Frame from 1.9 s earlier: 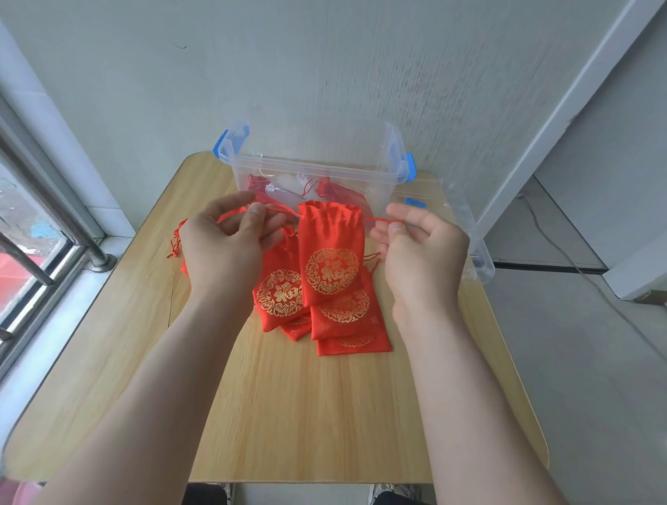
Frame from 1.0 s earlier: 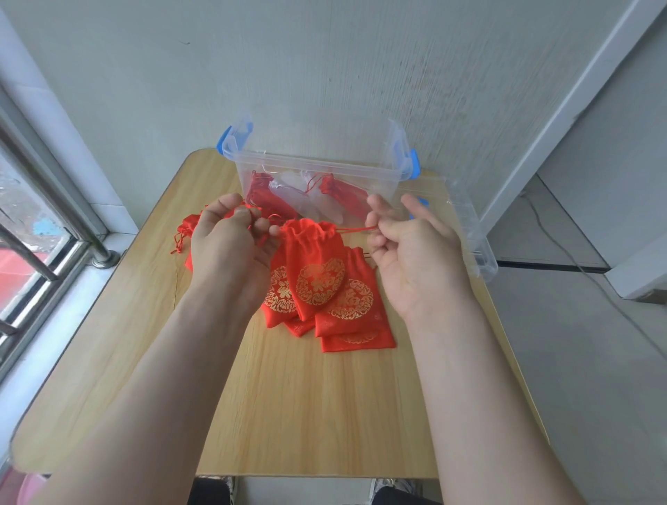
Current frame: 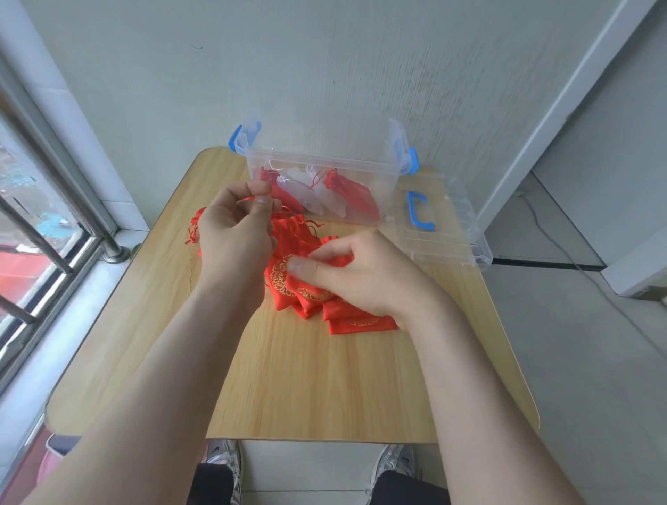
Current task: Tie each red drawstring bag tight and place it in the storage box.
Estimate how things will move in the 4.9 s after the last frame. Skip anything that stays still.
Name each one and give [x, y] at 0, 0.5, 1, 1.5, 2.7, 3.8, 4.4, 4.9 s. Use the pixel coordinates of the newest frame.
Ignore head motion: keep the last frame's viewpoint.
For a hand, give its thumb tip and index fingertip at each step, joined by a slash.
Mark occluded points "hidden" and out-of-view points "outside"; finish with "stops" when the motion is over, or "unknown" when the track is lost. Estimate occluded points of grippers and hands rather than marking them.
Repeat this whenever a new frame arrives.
red drawstring bag with gold emblem: [304, 289] [296, 293] [307, 265] [346, 256] [329, 256] [333, 264] [337, 273] [339, 260]
left hand: [262, 200]/[269, 193] [286, 184]/[287, 181] [304, 179]/[309, 203] [355, 227]/[362, 212] [316, 210]/[336, 225] [316, 240]/[326, 250] [350, 254]/[346, 263] [331, 244]/[330, 257]
right hand: [292, 260]/[304, 279] [288, 262]/[282, 279] [337, 197]/[315, 216] [361, 187]/[341, 203] [355, 250]/[355, 257] [346, 241]/[342, 233] [353, 231]/[329, 216] [321, 260]/[322, 234]

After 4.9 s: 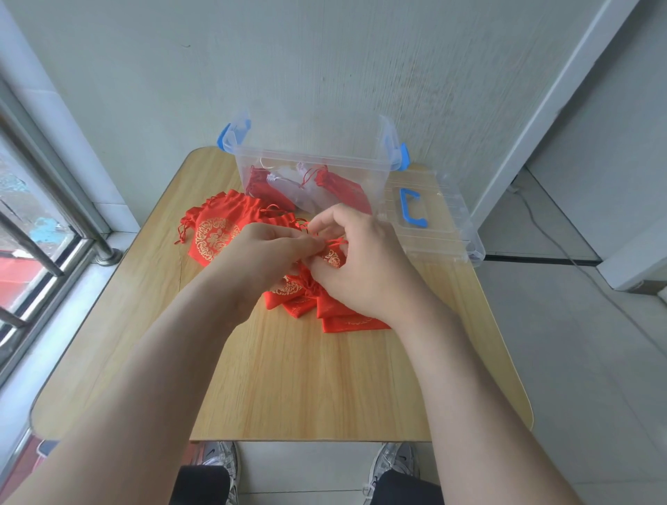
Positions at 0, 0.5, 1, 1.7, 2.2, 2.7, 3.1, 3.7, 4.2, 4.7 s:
red drawstring bag with gold emblem: [327, 257] [320, 267] [316, 262] [321, 262] [326, 264] [323, 277] [322, 287] [345, 307] [342, 295] [331, 316]
left hand: [319, 242]/[319, 255] [314, 259]/[301, 252] [301, 245]/[312, 238] [289, 214]/[303, 234] [267, 228]/[266, 238] [287, 261]/[289, 259] [291, 312]/[301, 314] [332, 296]/[328, 309] [329, 254]/[313, 279] [330, 279]/[327, 293]
right hand: [309, 257]/[310, 231] [329, 248]/[321, 255] [329, 241]/[321, 255] [338, 229]/[326, 236] [363, 262]/[364, 278] [366, 298]/[347, 299] [353, 305]/[351, 323] [373, 297]/[359, 307] [368, 271]/[364, 284] [352, 288]/[343, 304]

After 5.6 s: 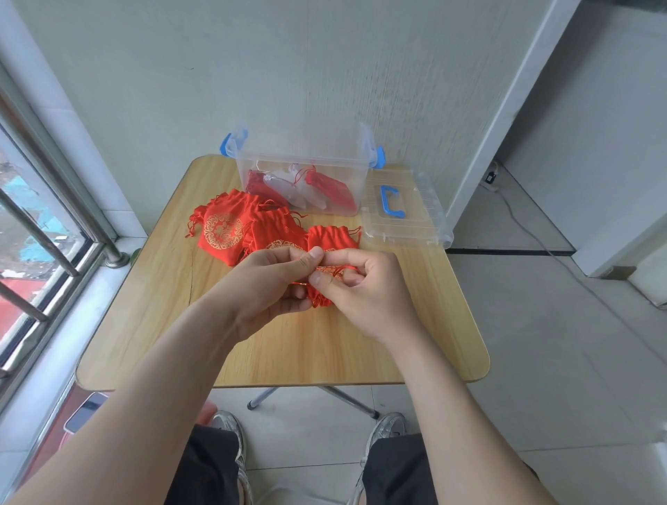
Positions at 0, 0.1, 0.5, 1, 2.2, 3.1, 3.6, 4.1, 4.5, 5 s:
red drawstring bag with gold emblem: [320, 292] [319, 294] [321, 294] [330, 288] [324, 303] [318, 301] [319, 301] [324, 301] [317, 314] [316, 308]
left hand: [323, 254]/[317, 269] [322, 251]/[321, 269] [323, 264]/[319, 280] [322, 262]/[322, 273] [318, 291]/[321, 300] [310, 283]/[322, 288] [309, 287]/[316, 274] [315, 277]/[325, 268] [307, 278]/[325, 272] [318, 269]/[323, 273]
right hand: [314, 272]/[314, 265] [315, 270]/[320, 265] [319, 266]/[319, 268] [331, 263]/[329, 267] [339, 263]/[334, 243] [324, 278]/[318, 264] [333, 279]/[323, 274] [329, 290]/[327, 288] [324, 286]/[327, 285] [322, 280]/[323, 282]

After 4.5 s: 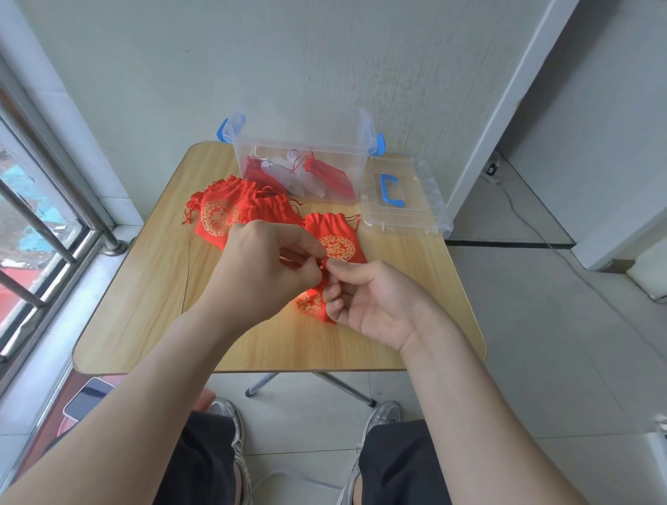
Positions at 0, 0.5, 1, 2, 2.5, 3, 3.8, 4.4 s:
red drawstring bag with gold emblem: [314, 300] [313, 294] [316, 302] [307, 289] [305, 289] [307, 285] [313, 255] [313, 173]
left hand: [304, 264]/[322, 257] [315, 255]/[320, 259] [307, 258]/[299, 271] [288, 211]/[290, 265] [297, 230]/[283, 265] [278, 230]/[256, 257] [315, 232]/[309, 232] [276, 172]/[282, 181]
right hand: [322, 272]/[325, 271] [319, 266]/[320, 268] [314, 270]/[308, 267] [321, 256]/[320, 251] [314, 266]/[315, 252] [338, 267]/[329, 255] [325, 250]/[342, 217] [326, 164]/[326, 161]

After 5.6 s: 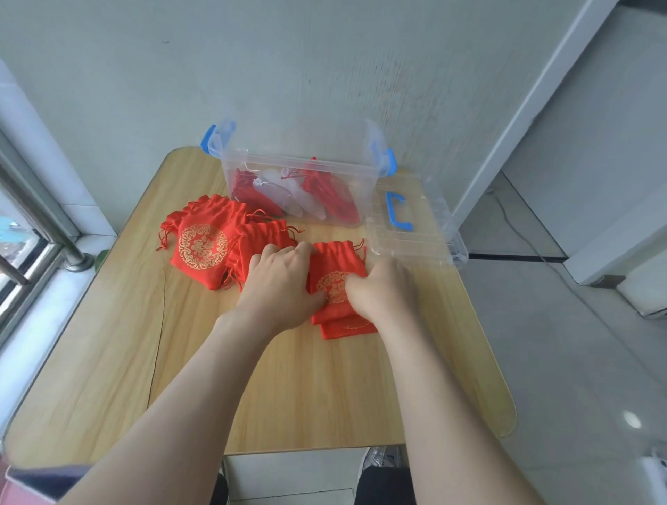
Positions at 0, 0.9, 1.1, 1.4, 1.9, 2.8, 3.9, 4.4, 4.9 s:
red drawstring bag with gold emblem: [336, 282] [330, 251] [332, 244] [330, 256] [332, 251] [332, 234] [332, 251] [330, 269] [325, 270]
left hand: [326, 293]/[312, 253] [309, 211]/[314, 213] [308, 197]/[320, 206] [308, 208]/[314, 200] [289, 198]/[297, 197] [277, 203]/[283, 199] [256, 225]/[255, 217] [275, 189]/[284, 188] [298, 209]/[320, 219]
right hand: [349, 274]/[361, 275] [361, 244]/[356, 242] [355, 216]/[354, 218] [355, 204]/[362, 240] [365, 214]/[380, 194] [385, 217]/[369, 205] [396, 238]/[389, 215] [347, 210]/[333, 213] [313, 224]/[307, 239]

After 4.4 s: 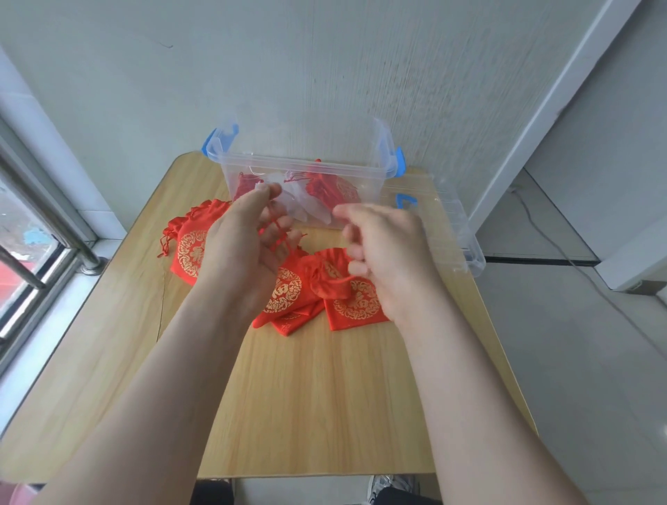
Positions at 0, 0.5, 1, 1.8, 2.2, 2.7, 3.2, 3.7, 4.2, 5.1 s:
red drawstring bag with gold emblem: [330, 279] [325, 279] [341, 280] [343, 292] [338, 284] [337, 286] [337, 282] [337, 285] [344, 273] [341, 275]
left hand: [273, 193]/[282, 193] [298, 214]/[322, 225] [324, 245]/[332, 250] [355, 272]/[335, 295] [335, 249]/[335, 270] [333, 249]/[334, 271] [333, 251]/[338, 262] [324, 263]/[320, 278] [326, 252]/[321, 246] [287, 234]/[290, 247]
right hand: [350, 216]/[334, 218] [312, 231]/[305, 247] [359, 222]/[352, 243] [338, 213]/[317, 237] [357, 243]/[335, 225] [358, 239]/[333, 225] [343, 235]/[340, 235] [331, 254]/[323, 260] [335, 239]/[331, 251] [358, 265]/[358, 264]

